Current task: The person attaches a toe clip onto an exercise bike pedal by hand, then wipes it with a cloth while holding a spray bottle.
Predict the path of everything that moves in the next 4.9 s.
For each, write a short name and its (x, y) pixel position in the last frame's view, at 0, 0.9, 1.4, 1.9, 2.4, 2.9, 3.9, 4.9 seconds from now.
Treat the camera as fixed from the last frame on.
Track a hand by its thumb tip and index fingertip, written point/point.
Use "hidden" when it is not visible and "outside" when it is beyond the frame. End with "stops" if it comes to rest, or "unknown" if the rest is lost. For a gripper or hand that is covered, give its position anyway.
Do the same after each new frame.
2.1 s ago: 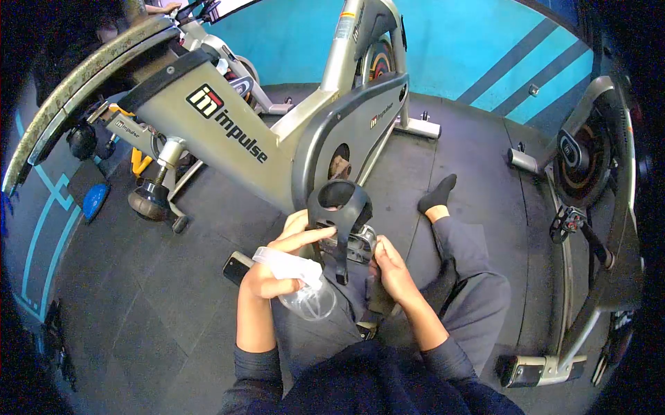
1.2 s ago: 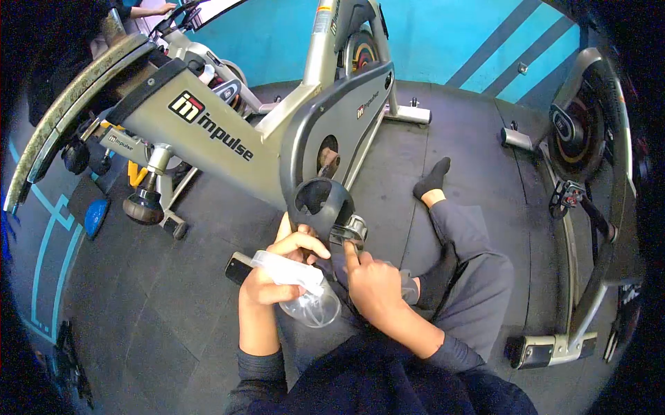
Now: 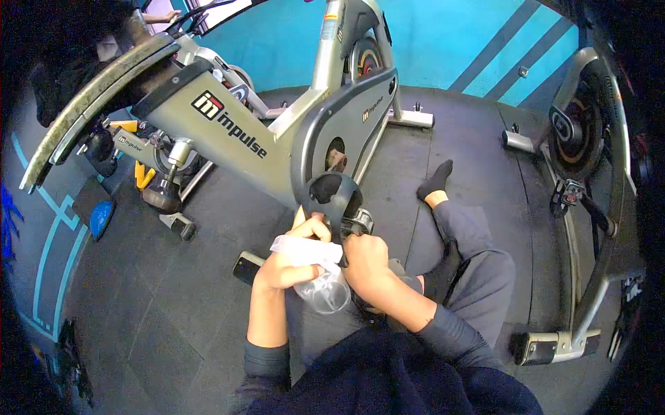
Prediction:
clear spray bottle with white trigger: (318, 276) (320, 280) (320, 282) (326, 271) (326, 271) (332, 268) (326, 271) (327, 273)
dark gray cloth: (405, 280) (403, 273) (420, 278) (400, 273) (397, 271) (412, 273) stops
left hand: (320, 275)/(323, 251) (319, 279)/(319, 256) (309, 277)/(312, 250) (308, 271)/(309, 237) (312, 265)/(308, 228) (313, 262)/(313, 224) (306, 269)/(308, 235) (305, 268)/(303, 238)
right hand: (347, 257)/(352, 249) (352, 261)/(354, 248) (363, 261)/(349, 240) (344, 260)/(342, 240) (338, 255)/(338, 254) (354, 257)/(345, 228) (359, 259)/(343, 233) (358, 258)/(342, 232)

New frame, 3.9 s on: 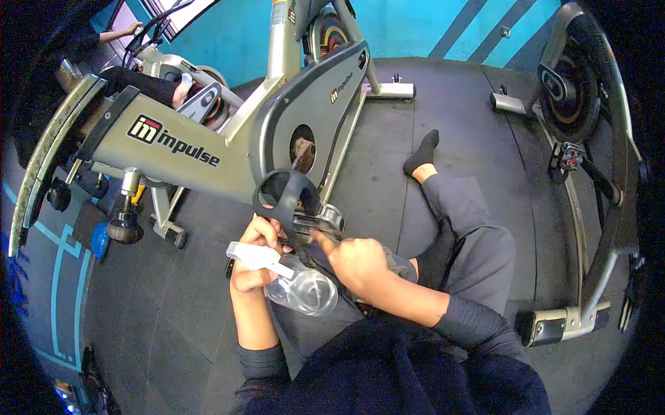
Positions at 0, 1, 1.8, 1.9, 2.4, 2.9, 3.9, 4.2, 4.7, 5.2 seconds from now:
clear spray bottle with white trigger: (290, 278) (292, 280) (290, 282) (293, 280) (289, 283) (285, 285) (272, 279) (268, 278) (276, 280) (307, 293)
dark gray cloth: (396, 264) (393, 262) (406, 268) (403, 264) (404, 269) (407, 268) (382, 266) (380, 268) (347, 232) (359, 274)
left hand: (268, 279)/(267, 242) (268, 277)/(264, 245) (265, 282)/(258, 253) (267, 281)/(259, 252) (273, 284)/(271, 252) (272, 284)/(276, 245) (253, 277)/(264, 222) (258, 275)/(268, 217) (269, 273)/(265, 217) (319, 290)/(309, 235)
right hand: (335, 255)/(315, 230) (334, 255)/(313, 228) (347, 257)/(325, 228) (344, 258)/(323, 230) (346, 256)/(323, 231) (348, 259)/(326, 232) (306, 270)/(307, 248) (308, 254)/(308, 239) (325, 236)/(348, 224) (329, 225)/(332, 232)

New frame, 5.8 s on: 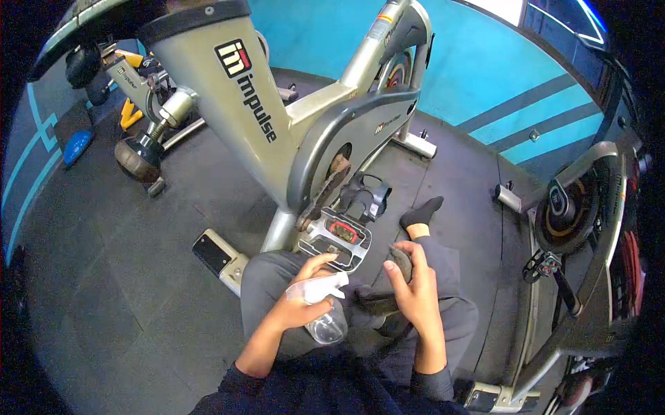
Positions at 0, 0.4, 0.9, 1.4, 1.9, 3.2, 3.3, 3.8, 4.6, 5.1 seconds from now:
clear spray bottle with white trigger: (323, 307) (325, 300) (325, 297) (324, 295) (325, 294) (326, 296) (326, 296) (326, 298) (327, 290) (330, 288)
dark gray cloth: (389, 288) (364, 271) (364, 223) (369, 286) (359, 273) (376, 293) (370, 291) (369, 268) (370, 272) (337, 218)
right hand: (386, 264)/(397, 247) (367, 249)/(368, 238) (366, 243)/(354, 219) (343, 230)/(329, 211) (343, 226)/(329, 208) (375, 251)/(359, 223) (371, 245)/(354, 219) (385, 275)/(370, 245) (376, 247)/(356, 220) (346, 228)/(331, 225)

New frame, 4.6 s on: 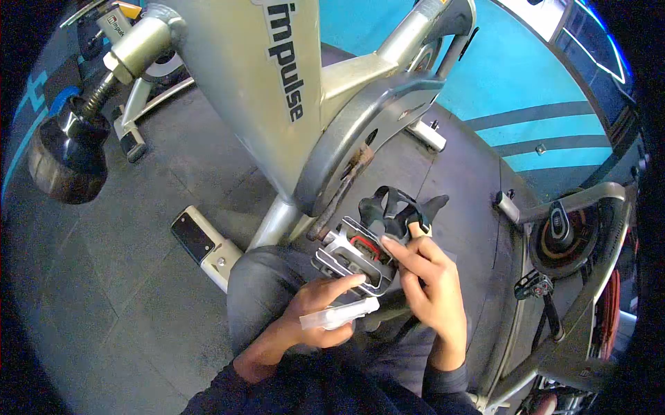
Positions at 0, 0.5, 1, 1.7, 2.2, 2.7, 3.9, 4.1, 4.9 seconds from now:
dark gray cloth: (397, 303) (362, 230) (363, 231) (359, 227) (381, 248) (383, 251) (388, 305) (390, 309) (395, 284)
right hand: (406, 271)/(389, 238) (371, 243)/(354, 237) (373, 251)/(361, 236) (377, 244)/(363, 229) (394, 265)/(380, 248) (398, 271)/(384, 255) (384, 277)/(389, 267) (387, 274)/(387, 263) (411, 249)/(402, 242)

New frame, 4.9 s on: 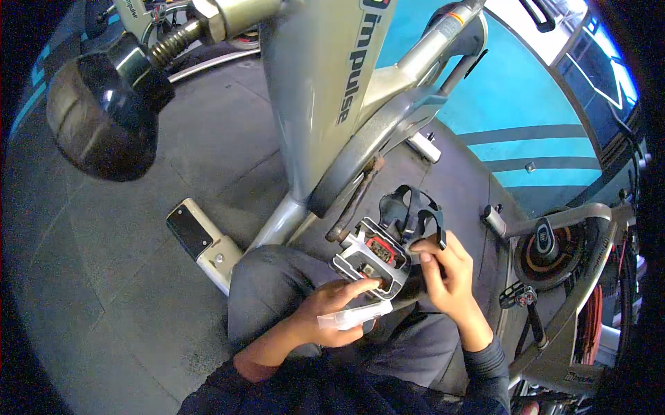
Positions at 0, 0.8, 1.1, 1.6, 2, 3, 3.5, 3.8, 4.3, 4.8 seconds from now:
dark gray cloth: (409, 285) (409, 294) (413, 291) (406, 300) (409, 293) (416, 289) (415, 286) (415, 287) (418, 291) (423, 293)
left hand: (363, 325)/(378, 280) (364, 322)/(378, 280) (358, 323)/(372, 281) (359, 326)/(373, 281) (359, 325)/(375, 282) (358, 323)/(373, 279) (359, 322)/(371, 278) (360, 323)/(370, 279) (349, 318)/(354, 280) (344, 318)/(352, 281)
right hand: (425, 254)/(417, 247) (419, 274)/(400, 261) (422, 273)/(401, 264) (416, 269)/(406, 260) (410, 274)/(402, 263) (411, 276)/(404, 265) (407, 277)/(404, 262) (408, 276)/(411, 262) (405, 281)/(399, 264) (406, 283)/(401, 266)

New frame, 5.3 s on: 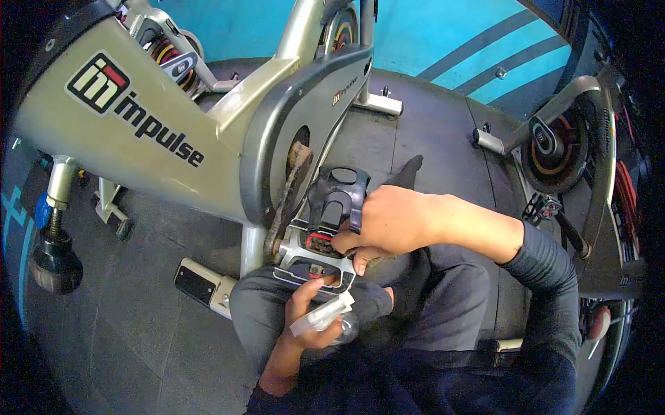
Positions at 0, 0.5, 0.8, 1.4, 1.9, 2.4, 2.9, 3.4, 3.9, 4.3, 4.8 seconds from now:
dark gray cloth: (387, 270) (379, 272) (377, 285) (394, 281) (380, 272) (305, 232) (324, 231) (303, 226) (299, 229) (306, 221) (295, 229)
metal bike pedal with black toe clip: (319, 249) (320, 247) (322, 247) (324, 249) (323, 250) (317, 257) (320, 258) (324, 262) (319, 258) (322, 260) (313, 261)
left hand: (334, 313)/(318, 281) (334, 313)/(318, 278) (336, 315)/(318, 278) (334, 314)/(320, 270) (346, 315)/(328, 271) (336, 317)/(325, 279) (350, 319)/(331, 290) (348, 318)/(332, 299) (349, 317)/(330, 295) (348, 325)/(335, 297) (345, 327)/(336, 290)
right hand: (357, 273)/(345, 248) (360, 273)/(361, 246) (379, 269)/(376, 255) (429, 231)/(410, 229) (379, 267)/(367, 251) (319, 247)/(313, 234) (324, 266)/(315, 242) (323, 245)/(310, 222) (322, 269)/(311, 235) (313, 258)/(301, 227) (316, 246)/(297, 232)

